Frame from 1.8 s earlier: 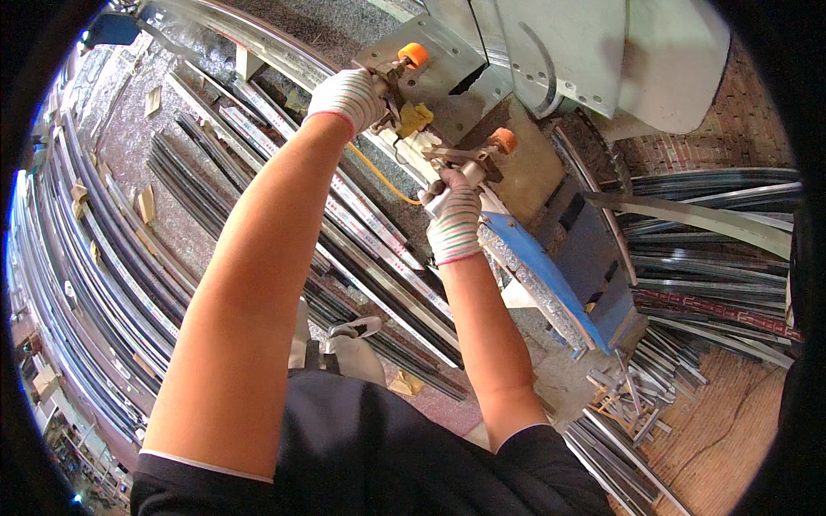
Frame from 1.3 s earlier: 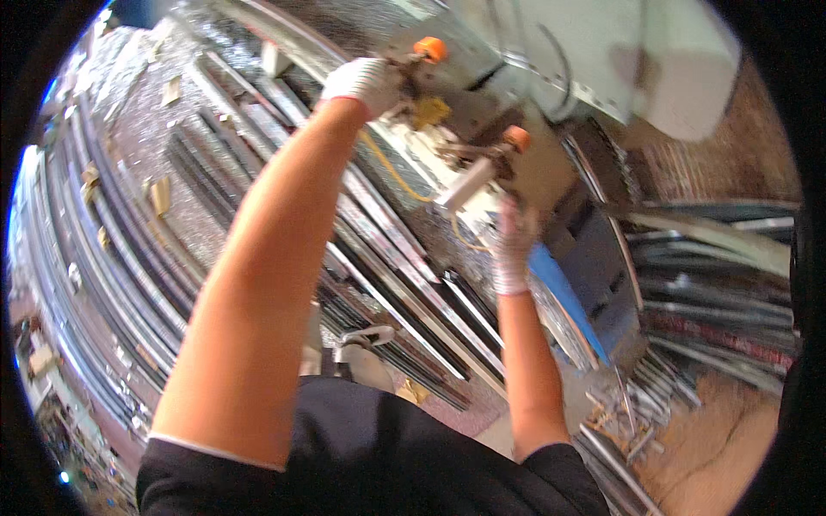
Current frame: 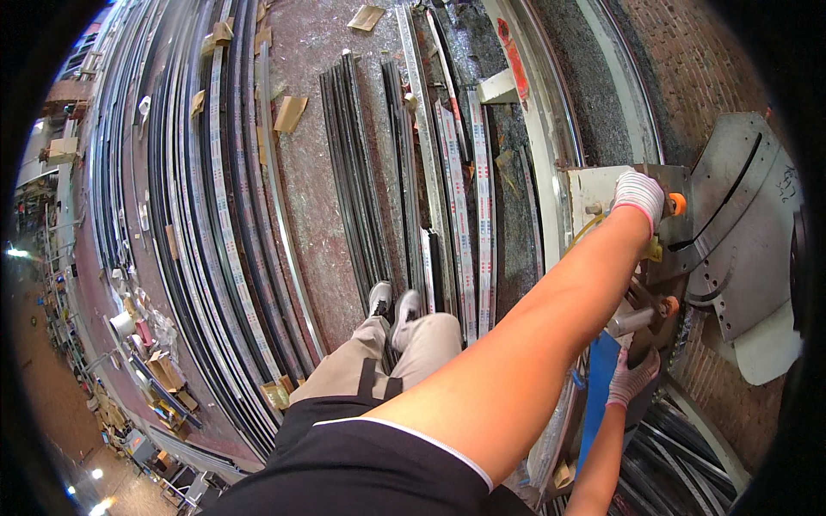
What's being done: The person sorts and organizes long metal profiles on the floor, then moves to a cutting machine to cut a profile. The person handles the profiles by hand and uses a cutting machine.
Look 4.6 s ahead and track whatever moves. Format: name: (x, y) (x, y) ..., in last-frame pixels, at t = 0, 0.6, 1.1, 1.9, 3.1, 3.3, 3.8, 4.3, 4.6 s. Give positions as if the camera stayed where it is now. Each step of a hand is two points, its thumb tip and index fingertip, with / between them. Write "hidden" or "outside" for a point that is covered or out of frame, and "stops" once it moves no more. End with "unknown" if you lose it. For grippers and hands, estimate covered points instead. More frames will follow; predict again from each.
sliding saw head with grey guard and orange-knob clamps: (674, 252) (676, 222) (675, 189) (670, 152) (650, 75) (640, 56) (625, 19) outside outside
left hand: (647, 217)/(645, 207) (633, 179)/(636, 171) (629, 140)/(629, 134) (618, 97)/(618, 95) (593, 27)/(594, 27) (581, 13)/(583, 13) outside outside outside
right hand: (625, 349)/(654, 346) (626, 328)/(659, 326) (630, 305)/(666, 299) (631, 276)/(669, 272) (634, 199)/(672, 192) (630, 176)/(676, 171) (626, 138)/(663, 132) (622, 110)/(657, 103) (615, 99)/(651, 92)

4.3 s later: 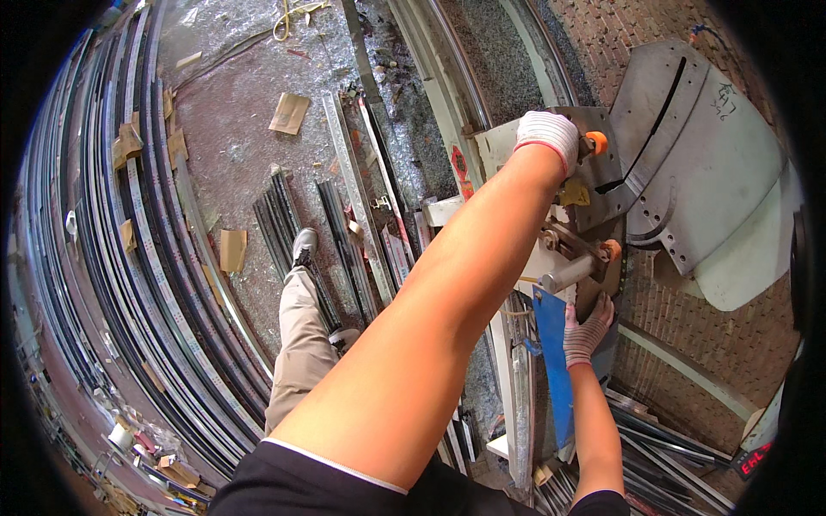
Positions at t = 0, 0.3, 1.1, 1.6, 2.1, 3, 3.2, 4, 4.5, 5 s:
sliding saw head with grey guard and orange-knob clamps: (603, 193) (601, 182) (592, 146) (586, 121) (582, 103) (568, 71) (567, 68) (557, 44) (558, 40) (553, 30)
left hand: (560, 163)/(557, 150) (555, 148)/(553, 138) (548, 113)/(549, 101) (536, 79)/(535, 73) (527, 65)/(528, 59) (515, 34)/(518, 29) (514, 28)/(517, 24) (513, 5)/(511, 5) (515, 1)/(510, 0) outside
right hand: (570, 306)/(604, 293) (567, 296)/(602, 282) (566, 260)/(603, 252) (564, 246)/(602, 233) (561, 231)/(601, 219) (555, 196)/(595, 185) (554, 192)/(594, 184) (548, 161)/(589, 155) (550, 156)/(587, 149) (546, 145)/(585, 137)

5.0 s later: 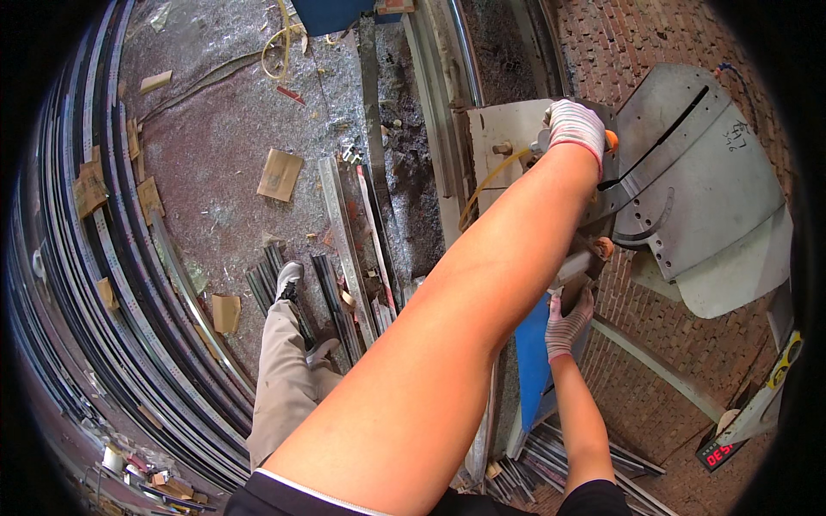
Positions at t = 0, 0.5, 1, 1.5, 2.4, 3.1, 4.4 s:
sliding saw head with grey guard and orange-knob clamps: (604, 191) (605, 187) (602, 183) (604, 184) (599, 174) (595, 177) (608, 188)
left hand: (590, 153)/(581, 141) (591, 151)/(582, 133) (588, 146)/(578, 129) (581, 144)/(575, 132) (588, 181)/(596, 149) (601, 197)/(598, 167) (190, 394)/(174, 381)
right hand: (552, 295)/(587, 286) (554, 292)/(588, 284) (552, 292)/(588, 282) (553, 290)/(587, 281) (551, 299)/(588, 287) (554, 307)/(591, 297) (539, 268)/(576, 263)

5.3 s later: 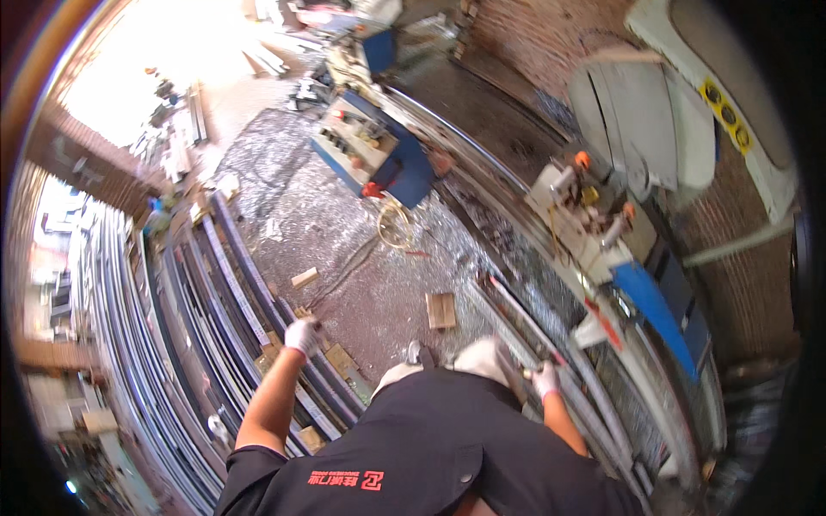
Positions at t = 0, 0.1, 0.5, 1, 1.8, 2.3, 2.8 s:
tape measure: (373, 130) (373, 130) (373, 130) (374, 134) (434, 144) (527, 229) (682, 263)
left hand: (325, 333)/(320, 330) (316, 293)/(310, 292) (352, 229)/(351, 220) (370, 150)/(370, 131) (437, 156)/(440, 150) (524, 223)/(517, 217) (410, 48)/(411, 54)
right hand: (531, 373)/(539, 371) (521, 373)/(526, 371) (502, 346)/(502, 349) (520, 311)/(520, 315) (466, 225)/(492, 211) (515, 251)/(531, 227) (661, 335)/(667, 340)

